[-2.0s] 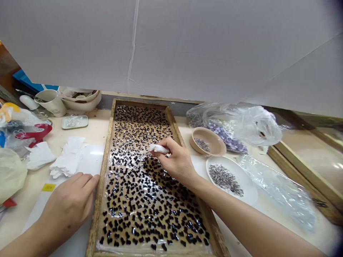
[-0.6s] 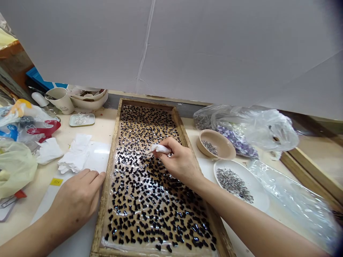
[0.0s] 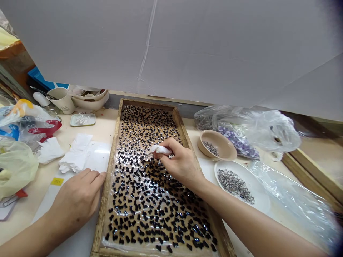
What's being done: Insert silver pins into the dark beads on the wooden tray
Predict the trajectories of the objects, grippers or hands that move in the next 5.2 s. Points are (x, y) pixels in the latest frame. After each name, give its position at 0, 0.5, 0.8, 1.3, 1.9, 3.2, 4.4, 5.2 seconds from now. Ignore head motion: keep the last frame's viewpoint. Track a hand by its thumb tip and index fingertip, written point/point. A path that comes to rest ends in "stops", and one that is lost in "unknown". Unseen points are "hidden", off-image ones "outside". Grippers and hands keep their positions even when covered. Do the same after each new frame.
white-wrapped glue applicator: (160, 149) (159, 150) (163, 146) (147, 145) (132, 144) (134, 143) (132, 147) (141, 144)
right hand: (157, 152)/(160, 153) (156, 152)/(158, 153) (157, 149)/(161, 150) (142, 148)/(146, 148) (128, 146)/(131, 146) (131, 146)/(133, 146) (131, 148)/(132, 150) (138, 147)/(140, 148)

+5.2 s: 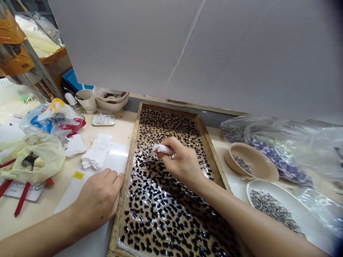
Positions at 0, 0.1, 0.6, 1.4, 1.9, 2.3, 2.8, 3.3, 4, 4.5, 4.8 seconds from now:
white-wrapped glue applicator: (163, 149) (162, 149) (161, 150) (167, 151) (167, 150) (162, 153) (157, 153) (158, 150) (152, 152) (154, 153) (153, 155)
left hand: (117, 186)/(122, 182) (117, 186)/(123, 182) (118, 186)/(123, 182) (116, 183)/(117, 188) (118, 182)/(115, 191) (117, 183)/(115, 189) (115, 184)/(121, 181) stops
right hand: (160, 151)/(162, 152) (160, 151)/(161, 153) (159, 151)/(161, 153) (166, 153)/(166, 154) (166, 153)/(166, 153) (160, 154)/(162, 155) (157, 155)/(158, 157) (156, 153)/(157, 155) (150, 153)/(152, 156) (153, 155)/(154, 157) (152, 157)/(154, 159)

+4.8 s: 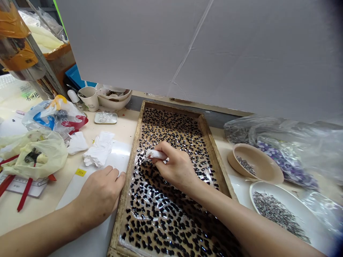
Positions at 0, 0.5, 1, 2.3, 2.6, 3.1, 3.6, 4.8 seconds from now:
white-wrapped glue applicator: (156, 154) (157, 153) (153, 158) (160, 156) (159, 156) (159, 156) (164, 155) (164, 153)
right hand: (154, 156)/(157, 158) (156, 155)/(157, 157) (152, 159)/(153, 162) (160, 158)/(155, 158) (160, 158)/(155, 158) (160, 158)/(155, 158) (165, 158)/(160, 157) (165, 155)/(160, 155)

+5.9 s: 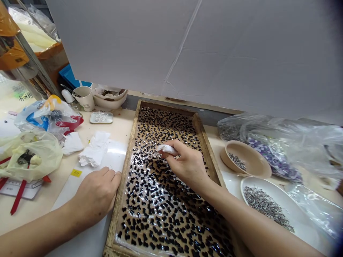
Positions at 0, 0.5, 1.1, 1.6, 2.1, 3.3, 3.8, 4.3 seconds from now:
white-wrapped glue applicator: (167, 149) (166, 149) (179, 143) (188, 144) (116, 148) (70, 169) (73, 173) hidden
left hand: (114, 184)/(118, 182) (115, 184)/(118, 183) (107, 177)/(113, 177) (94, 188)/(100, 182) (125, 161)/(126, 161) (79, 174)/(78, 170) (82, 177)/(82, 179) (76, 180)/(78, 181)
right hand: (164, 151)/(162, 151) (164, 152)/(161, 151) (171, 142)/(170, 146) (181, 139)/(178, 143) (109, 142)/(112, 146) (97, 150)/(99, 149) (92, 156)/(94, 154) (95, 153)/(88, 151)

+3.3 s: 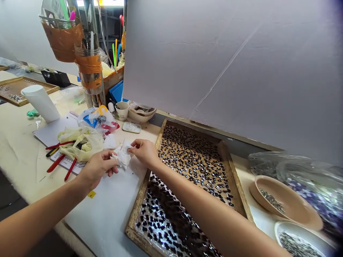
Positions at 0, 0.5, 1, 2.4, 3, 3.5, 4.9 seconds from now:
white-wrapped glue applicator: (114, 156) (117, 159) hidden (126, 161) (139, 166) (136, 169) (136, 174)
white tissue piece: (123, 155) (125, 154) (124, 155) (131, 157) (146, 170) (145, 174) (148, 179)
left hand: (120, 162)/(118, 159) (123, 163)/(121, 165) (119, 165)/(118, 166) (126, 161)/(124, 164) (143, 169)/(139, 173) (142, 172)/(138, 174) (141, 177)/(138, 178)
right hand: (130, 150)/(131, 149) (130, 151)/(132, 150) (132, 150)/(129, 147) (184, 153)/(179, 154) unknown

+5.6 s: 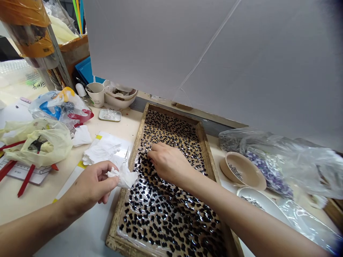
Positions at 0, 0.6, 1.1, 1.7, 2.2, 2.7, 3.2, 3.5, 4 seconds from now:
white tissue piece: (127, 176) (127, 176) (127, 176) (127, 176) (127, 177) (126, 179) (83, 140) (82, 143) (85, 143)
left hand: (119, 178)/(116, 180) (119, 177)/(117, 179) (118, 177)/(116, 179) (119, 177)/(117, 179) (118, 178)/(116, 179) (120, 180)/(117, 181) (83, 144)/(84, 148) (88, 145)/(89, 149) (91, 146)/(91, 150)
right hand: (157, 157)/(155, 162) (158, 158)/(154, 162) (157, 158)/(153, 162) (157, 160)/(152, 161) (156, 158)/(155, 160) (171, 164)/(168, 166) (125, 146)/(123, 146) (115, 146)/(114, 145) (115, 145)/(116, 145)

